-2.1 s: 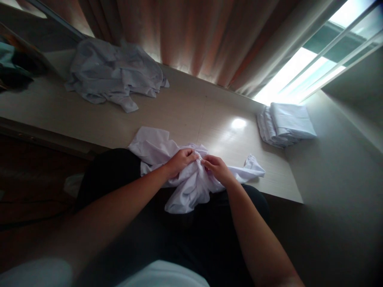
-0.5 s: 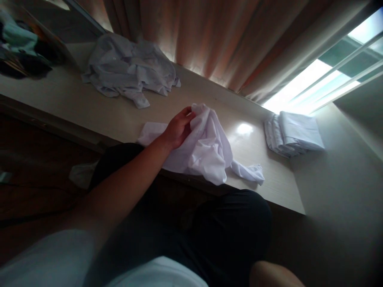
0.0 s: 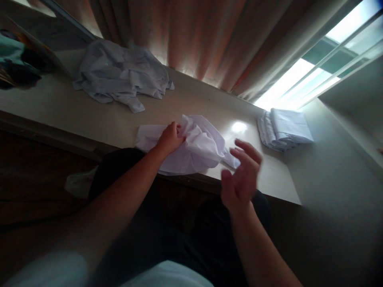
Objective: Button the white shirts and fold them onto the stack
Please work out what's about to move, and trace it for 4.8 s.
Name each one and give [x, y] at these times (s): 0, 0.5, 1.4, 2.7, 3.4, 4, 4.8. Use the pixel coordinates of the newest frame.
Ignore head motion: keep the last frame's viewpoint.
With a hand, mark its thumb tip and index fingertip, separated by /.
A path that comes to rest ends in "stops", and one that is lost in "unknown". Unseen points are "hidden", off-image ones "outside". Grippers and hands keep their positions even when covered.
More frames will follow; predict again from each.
white long-sleeved shirt: [191, 149] [196, 148] [196, 149] [191, 149] [202, 152] [201, 156] [200, 161]
left hand: [186, 139]/[182, 128] [190, 134]/[187, 139] [194, 143]/[193, 148] [178, 128]/[177, 133] [170, 117]/[169, 125] [208, 173]/[201, 173] [190, 144]/[186, 146]
right hand: [216, 163]/[221, 143] [222, 163]/[220, 161] [198, 161]/[194, 159] [207, 155]/[210, 155] [258, 144]/[256, 148] [216, 161]/[216, 150] [224, 158]/[226, 148]

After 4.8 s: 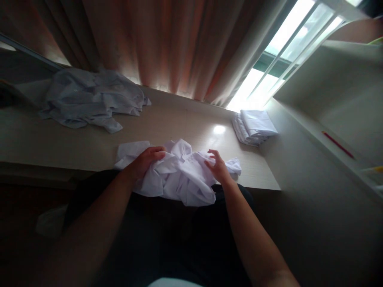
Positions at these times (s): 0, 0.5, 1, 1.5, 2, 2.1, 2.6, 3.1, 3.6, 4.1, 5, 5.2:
left hand: [166, 156]/[164, 159] [160, 145]/[157, 150] [170, 149]/[164, 160] [182, 159]/[179, 166] [184, 162]/[181, 167] [184, 161]/[180, 167] [183, 162]/[176, 168] [183, 163]/[179, 168] [186, 165]/[182, 170] [186, 166]/[185, 171] [187, 167]/[188, 169] [187, 167]/[189, 169]
right hand: [205, 162]/[205, 153] [214, 150]/[215, 151] [205, 159]/[203, 163] [187, 168]/[185, 165] [188, 169]/[184, 165] [187, 170]/[183, 166] [185, 173]/[181, 164] [193, 167]/[186, 165] [191, 167]/[188, 167] stops

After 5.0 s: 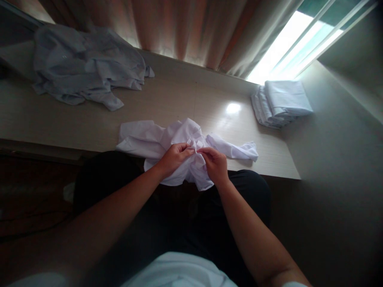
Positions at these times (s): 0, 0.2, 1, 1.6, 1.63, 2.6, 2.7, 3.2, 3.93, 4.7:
left hand: [195, 151]/[197, 153] [196, 151]/[197, 153] [196, 152]/[197, 154] [196, 153]/[197, 154] [197, 153]/[197, 154] [195, 153]/[193, 158] [195, 153]/[194, 158] [196, 152]/[195, 161] [194, 154]/[193, 161] [197, 152]/[196, 154]

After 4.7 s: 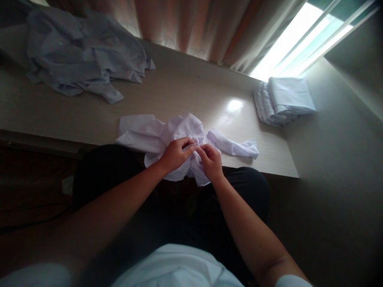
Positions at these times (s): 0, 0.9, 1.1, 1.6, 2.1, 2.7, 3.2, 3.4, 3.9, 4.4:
left hand: [198, 147]/[197, 150] [198, 146]/[196, 149] [198, 145]/[196, 147] [195, 141]/[192, 145] [192, 139]/[189, 142] [192, 139]/[189, 143] [192, 140]/[189, 144] [190, 137]/[187, 142] [188, 136]/[186, 140] [130, 118]/[125, 113]
right hand: [198, 149]/[198, 154] [198, 149]/[199, 153] [200, 147]/[200, 150] [194, 151]/[194, 152] [192, 156]/[191, 155] [194, 157]/[191, 156] [191, 156]/[190, 156] [194, 155]/[194, 158] [194, 154]/[197, 159] [206, 146]/[209, 147]

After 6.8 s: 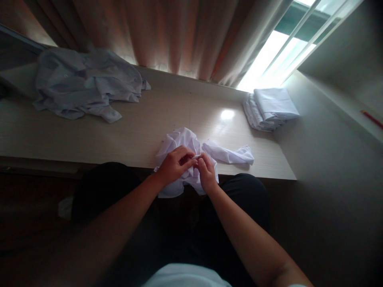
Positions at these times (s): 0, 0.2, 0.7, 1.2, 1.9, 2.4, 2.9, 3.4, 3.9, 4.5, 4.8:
left hand: [195, 159]/[194, 159] [194, 158]/[196, 157] [195, 159]/[197, 153] [187, 149]/[187, 148] [191, 158]/[194, 156] [189, 156]/[188, 155] [192, 158]/[188, 162] [193, 159]/[190, 163] [194, 161]/[185, 166] [191, 159]/[188, 161] [190, 158]/[190, 160]
right hand: [198, 158]/[196, 162] [195, 160]/[194, 161] [199, 157]/[196, 160] [191, 165]/[192, 157] [191, 165]/[188, 157] [190, 163]/[189, 158] [193, 161]/[193, 159] [192, 161]/[192, 159] stops

